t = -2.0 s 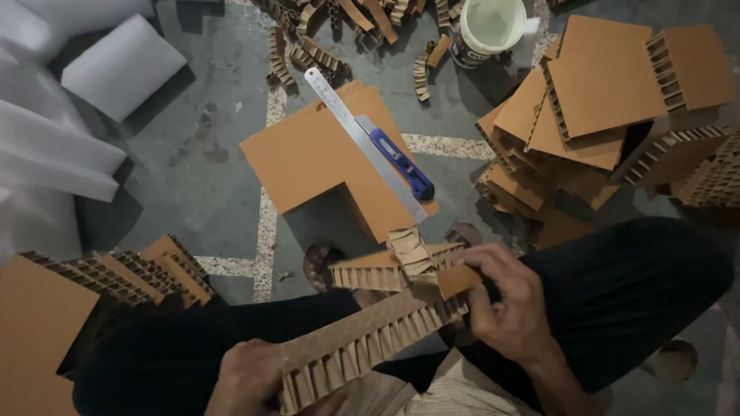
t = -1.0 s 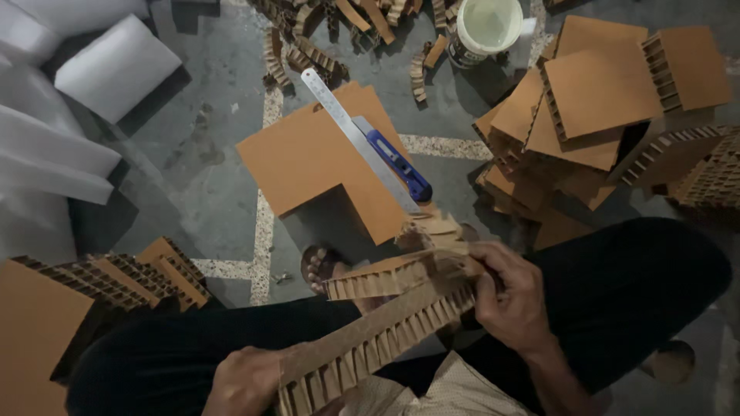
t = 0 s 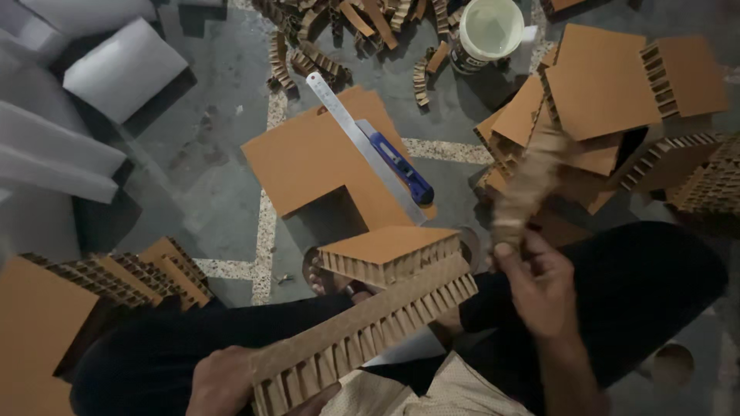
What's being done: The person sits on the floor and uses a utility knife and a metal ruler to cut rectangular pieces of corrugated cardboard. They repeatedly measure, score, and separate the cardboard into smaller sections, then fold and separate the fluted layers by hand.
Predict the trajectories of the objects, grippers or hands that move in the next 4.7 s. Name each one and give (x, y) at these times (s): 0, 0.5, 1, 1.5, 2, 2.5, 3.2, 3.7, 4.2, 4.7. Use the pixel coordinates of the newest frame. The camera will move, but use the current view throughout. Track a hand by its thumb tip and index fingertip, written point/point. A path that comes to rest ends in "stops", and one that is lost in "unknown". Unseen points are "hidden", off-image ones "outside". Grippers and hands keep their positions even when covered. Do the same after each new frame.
folded honeycomb cardboard piece: (370, 314) (365, 314) (385, 279) (384, 276) (387, 275) (391, 271) (376, 276) (380, 283) (385, 301) (385, 304)
narrow honeycomb cardboard strip: (526, 187) (373, 51) stops
narrow honeycomb cardboard strip: hidden hidden hidden hidden hidden (384, 299) (399, 300) (414, 301) (432, 305) (425, 294)
left hand: (307, 382)/(298, 338) (377, 365)/(370, 312) (366, 306)/(346, 265) (370, 324)/(366, 291) (375, 312)/(365, 286) (382, 306)/(371, 288) (409, 335)/(397, 310) (415, 353)/(403, 325) (427, 361)/(414, 340) (424, 362)/(410, 335)
right hand: (504, 245)/(500, 231) (406, 364)/(381, 239) (429, 272)/(425, 233) (434, 260)/(413, 249) (429, 298)/(477, 209) (425, 295)/(460, 219) (416, 308)/(409, 267) (415, 314)/(417, 281) (419, 293)/(421, 290) (412, 282)/(414, 284)

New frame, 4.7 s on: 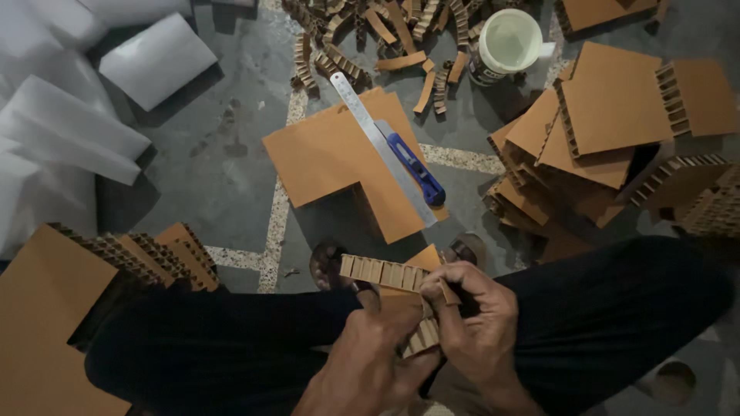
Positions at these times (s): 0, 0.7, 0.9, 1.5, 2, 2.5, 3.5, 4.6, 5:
folded honeycomb cardboard piece: (399, 298) (404, 290) (402, 300) (402, 292) (416, 283) (394, 262) hidden hidden hidden
narrow honeycomb cardboard strip: (439, 292) (437, 299) (444, 293) (442, 301) (530, 257) (516, 250) hidden hidden hidden
blue utility knife: (415, 168) (415, 168) (415, 168) (415, 168) (415, 168) (415, 168) (415, 168) (414, 147) (338, 145)
left hand: (433, 358)/(422, 331) (434, 357)/(425, 324) (437, 361)/(432, 319) (424, 365)/(428, 315) (420, 360)/(418, 318) (380, 337)/(370, 265) (711, 188)/outside (338, 205)/(316, 124) (337, 202)/(313, 123)
right hand: (428, 280)/(429, 282) (449, 304)/(443, 286) (453, 296)/(446, 281) (462, 305)/(449, 278) (494, 275)/(498, 257) (518, 295)/(512, 284) (691, 201)/(684, 186) (421, 165)/(429, 144) (358, 160)/(356, 130)

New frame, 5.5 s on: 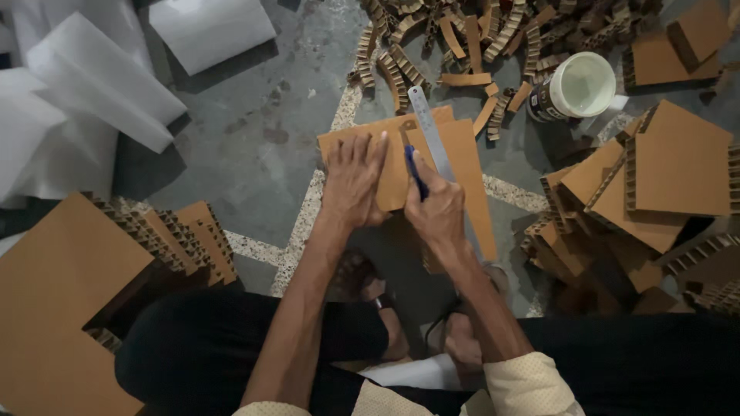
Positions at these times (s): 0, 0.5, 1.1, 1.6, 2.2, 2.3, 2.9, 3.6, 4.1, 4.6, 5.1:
blue utility knife: (415, 169) (414, 166) (414, 163) (424, 205) (472, 266) (488, 261) (484, 266) (457, 282) stops
metal ruler: (444, 168) (444, 168) (444, 168) (444, 168) (444, 168) (444, 168) (438, 170) (412, 183) stops
left hand: (385, 214)/(380, 132) (389, 215)/(379, 133) (390, 218)/(380, 132) (389, 217)/(379, 131) (393, 214)/(388, 135) (395, 217)/(393, 138) (414, 228)/(392, 134) stops
right hand: (414, 177)/(415, 149) (411, 177)/(412, 146) (411, 165)/(411, 144) (421, 208)/(422, 189) (458, 269)/(468, 249) (472, 260)/(488, 250) (463, 261)/(474, 255) (433, 276)/(440, 262) stops

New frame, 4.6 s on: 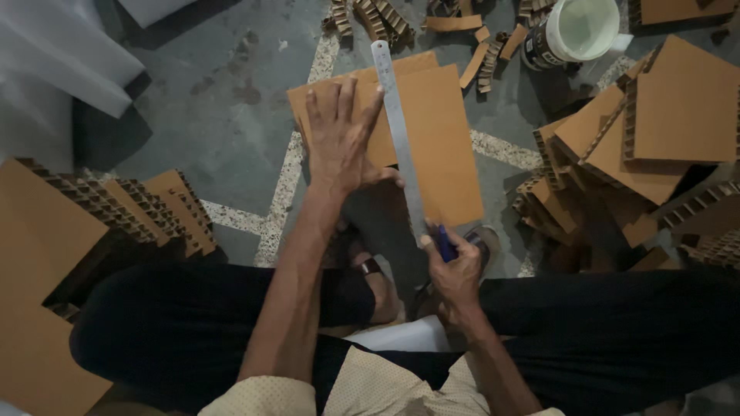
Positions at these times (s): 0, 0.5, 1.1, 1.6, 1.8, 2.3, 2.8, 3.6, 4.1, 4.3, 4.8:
left hand: (405, 191)/(378, 87) (405, 191)/(378, 89) (404, 192)/(377, 90) (403, 192)/(377, 89) (403, 193)/(378, 93) (403, 189)/(378, 92) (403, 191)/(376, 93) (403, 190)/(383, 94) (402, 191)/(387, 101) stops

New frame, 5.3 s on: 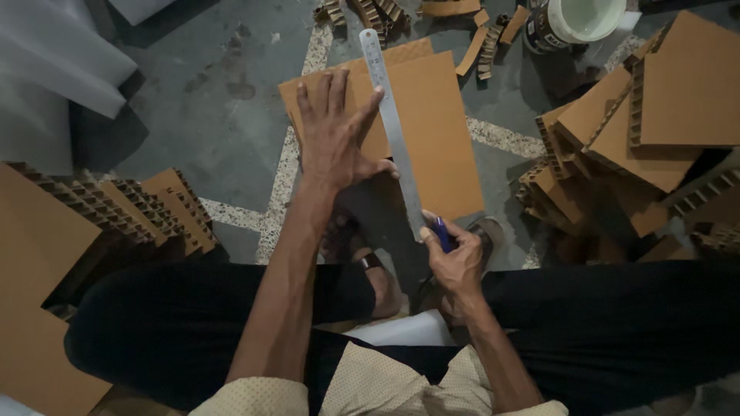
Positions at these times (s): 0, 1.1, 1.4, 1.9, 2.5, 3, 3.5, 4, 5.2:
blue utility knife: (442, 235) (441, 235) (442, 234) (438, 233) (440, 234) (426, 154) (399, 105) (399, 99) (462, 242)
left hand: (397, 178)/(379, 89) (398, 179)/(378, 89) (397, 179)/(377, 89) (396, 179)/(377, 87) (397, 180)/(374, 85) (397, 181)/(374, 86) (382, 147)/(376, 86) (385, 157)/(378, 81) (401, 175)/(373, 76)
right hand: (424, 229)/(427, 211) (423, 230)/(427, 209) (423, 230)/(427, 209) (422, 230)/(427, 209) (423, 233)/(433, 211) (425, 165)/(430, 135) (398, 112)/(399, 84) (400, 104)/(396, 76) (441, 242)/(455, 236)

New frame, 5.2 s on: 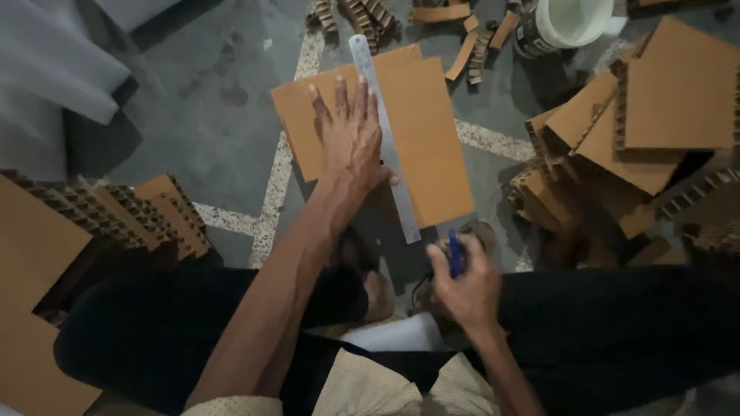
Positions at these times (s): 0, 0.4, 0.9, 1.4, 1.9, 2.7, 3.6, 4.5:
blue utility knife: (454, 254) (475, 239) (493, 230) (410, 120) (400, 111) (396, 101) (424, 197) (442, 250)
metal ruler: (386, 139) (399, 144) (435, 128) (430, 125) stops
left hand: (395, 187)/(368, 91) (395, 188)/(368, 88) (394, 185)/(365, 87) (392, 181)/(361, 85) (391, 178)/(361, 85) (384, 169)/(364, 86) (389, 176)/(364, 89) (396, 177)/(364, 87)
right hand: (433, 254)/(447, 248) (443, 237)/(463, 239) (471, 230)/(477, 227) (409, 130)/(414, 104) (399, 117)/(400, 93) (397, 103)/(394, 94) (427, 204)/(425, 182) (442, 267)/(442, 240)

